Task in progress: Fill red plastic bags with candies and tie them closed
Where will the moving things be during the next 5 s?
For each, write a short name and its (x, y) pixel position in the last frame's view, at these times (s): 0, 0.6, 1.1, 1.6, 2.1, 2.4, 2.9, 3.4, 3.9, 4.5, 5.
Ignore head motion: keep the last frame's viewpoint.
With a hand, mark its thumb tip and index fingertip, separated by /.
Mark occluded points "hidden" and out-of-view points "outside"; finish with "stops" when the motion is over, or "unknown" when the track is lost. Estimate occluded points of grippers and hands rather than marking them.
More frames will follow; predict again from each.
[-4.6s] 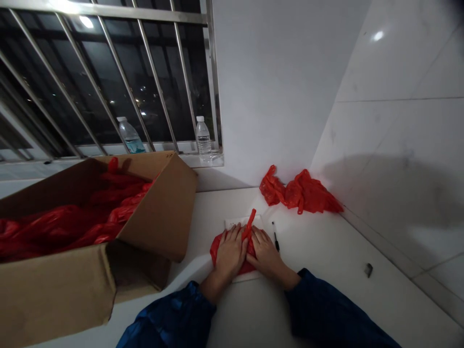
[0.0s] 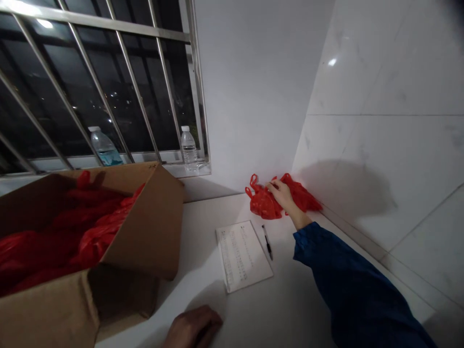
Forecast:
red plastic bag of candies: (265, 203) (243, 250) (242, 250) (239, 250) (243, 255) (245, 254) (251, 249) (250, 254) (245, 265) (243, 268) (240, 264)
left hand: (219, 324)/(221, 329) (221, 262)/(226, 259) (240, 259)/(239, 258) (212, 248)/(212, 259) (245, 265)/(247, 250) (222, 251)/(223, 252) (241, 264)/(241, 240) (244, 263)/(244, 263) (233, 289)/(228, 250) (234, 292)/(232, 250) (223, 264)/(225, 252)
right hand: (266, 183)/(267, 188) (255, 234)/(259, 242) (246, 259)/(248, 254) (266, 239)/(267, 243) (250, 258)/(250, 253) (264, 240)/(264, 243) (264, 247)/(259, 242) (257, 263)/(254, 249) (259, 266)/(252, 237) (261, 263)/(250, 240) (264, 250)/(253, 240)

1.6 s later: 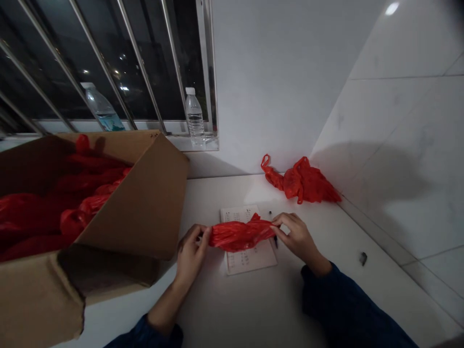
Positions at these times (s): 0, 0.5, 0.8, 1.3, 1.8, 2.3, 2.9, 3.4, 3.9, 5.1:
red plastic bag of candies: (241, 235) (245, 242) (247, 241) (256, 242) (252, 240) (246, 250) (243, 251) (240, 248) stops
small red and white candy: hidden hidden hidden hidden hidden hidden hidden (246, 237) (246, 237) (258, 224)
left hand: (212, 230)/(212, 239) (246, 252)/(250, 237) (222, 235)/(223, 235) (243, 256)/(246, 231) (245, 249)/(245, 249) (232, 271)/(229, 233) (232, 272)/(233, 232) (223, 246)/(226, 233) (219, 240)/(221, 231) (227, 248)/(229, 237)
right hand: (272, 226)/(273, 230) (252, 245)/(253, 239) (270, 228)/(269, 231) (272, 239)/(267, 233) (259, 249)/(257, 234) (261, 252)/(256, 222) (263, 248)/(253, 223) (268, 236)/(257, 224) (266, 237)/(256, 229) (273, 225)/(272, 227)

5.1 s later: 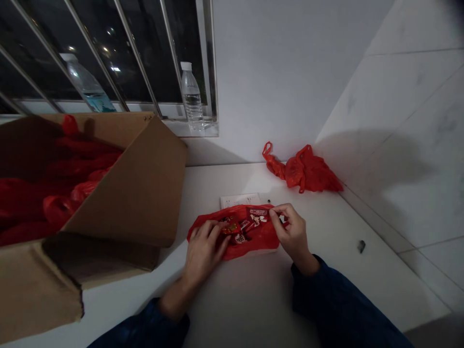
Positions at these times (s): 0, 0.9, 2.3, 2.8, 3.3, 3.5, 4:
small red and white candy: (258, 213) hidden hidden (242, 222) (231, 232) (232, 232) (236, 231)
left hand: (226, 236)/(228, 225) (225, 246)/(237, 235) (223, 231)/(225, 223) (222, 233)/(226, 225) (229, 236)/(225, 244) (231, 237)/(226, 246) (222, 237)/(224, 234)
right hand: (273, 213)/(272, 215) (243, 242)/(240, 227) (241, 231)/(237, 216) (252, 227)/(242, 221) (240, 234)/(235, 226) (237, 235)/(234, 235) (242, 233)/(243, 231)

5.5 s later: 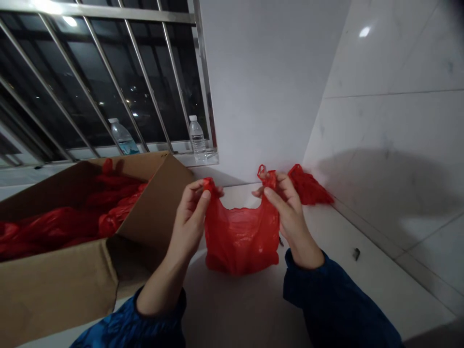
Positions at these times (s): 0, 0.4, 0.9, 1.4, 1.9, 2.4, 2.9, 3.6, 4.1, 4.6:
red plastic bag of candies: (241, 238) (241, 253) (237, 240) (237, 243) (236, 243) (240, 232) (250, 246) (248, 250) stops
left hand: (210, 193)/(209, 184) (237, 212)/(247, 206) (232, 205)/(231, 190) (238, 216)/(243, 208) (231, 206)/(236, 204) (209, 197)/(213, 196) (240, 240)/(229, 214) (247, 243)/(243, 226) (248, 243)/(243, 230) (242, 238)/(245, 239)
right hand: (266, 190)/(268, 178) (232, 220)/(231, 216) (248, 194)/(242, 194) (240, 217)/(238, 216) (247, 218)/(240, 221) (273, 236)/(274, 238) (272, 219)/(267, 209) (248, 236)/(243, 223) (248, 236)/(242, 227) (253, 250)/(248, 234)

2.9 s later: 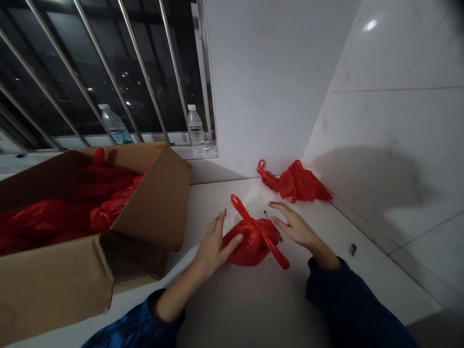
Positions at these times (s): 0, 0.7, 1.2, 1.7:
left hand: (241, 236)/(229, 209) (246, 238)/(241, 222) (247, 239)/(242, 225) (242, 233)/(244, 235)
right hand: (273, 215)/(268, 205) (247, 231)/(242, 218) (247, 232)/(241, 223) (253, 245)/(247, 230)

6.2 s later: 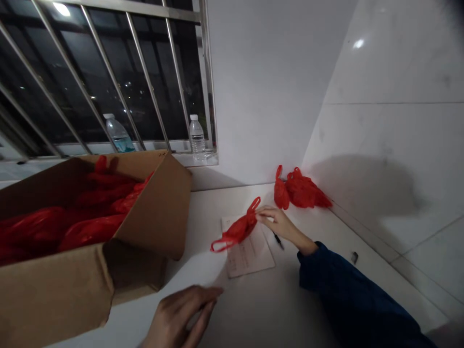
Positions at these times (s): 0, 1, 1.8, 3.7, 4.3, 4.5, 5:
red plastic bag of candies: (239, 229) (245, 244) (250, 246) (244, 254) (243, 251) stops
left hand: (212, 297)/(226, 288) (232, 251)/(234, 241) (241, 258)/(241, 245) (233, 275)/(228, 236) (239, 257)/(235, 235) (237, 262)/(232, 232) (235, 254)/(233, 231)
right hand: (258, 216)/(256, 219) (261, 247)/(263, 240) (262, 245)/(263, 238) (255, 258)/(252, 235) (250, 241)/(249, 231) (251, 241)/(253, 228) (256, 229)/(252, 230)

